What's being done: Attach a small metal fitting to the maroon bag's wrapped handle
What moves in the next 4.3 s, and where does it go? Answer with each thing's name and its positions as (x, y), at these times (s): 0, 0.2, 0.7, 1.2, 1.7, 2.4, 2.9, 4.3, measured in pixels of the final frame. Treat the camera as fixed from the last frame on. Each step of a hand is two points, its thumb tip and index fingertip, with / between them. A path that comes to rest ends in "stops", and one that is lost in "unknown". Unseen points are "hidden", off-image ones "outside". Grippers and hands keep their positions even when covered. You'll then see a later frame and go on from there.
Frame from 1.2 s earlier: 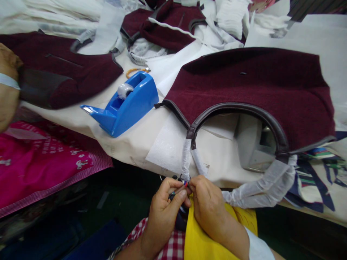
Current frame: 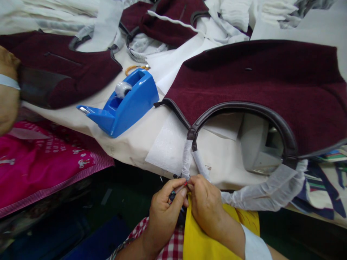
left hand: (186, 189)/(186, 183) (186, 186)/(185, 181) (184, 180)/(185, 190) (186, 187)/(185, 193) (187, 187)/(185, 194) (187, 188)/(186, 195) (189, 190)/(187, 196) (189, 191)/(188, 200)
right hand: (192, 187)/(188, 187) (191, 185)/(188, 185) (193, 188)/(188, 188) (195, 191)/(190, 192) (193, 191)/(188, 194) (196, 193)/(194, 198) (196, 194)/(193, 197) (192, 186)/(193, 194)

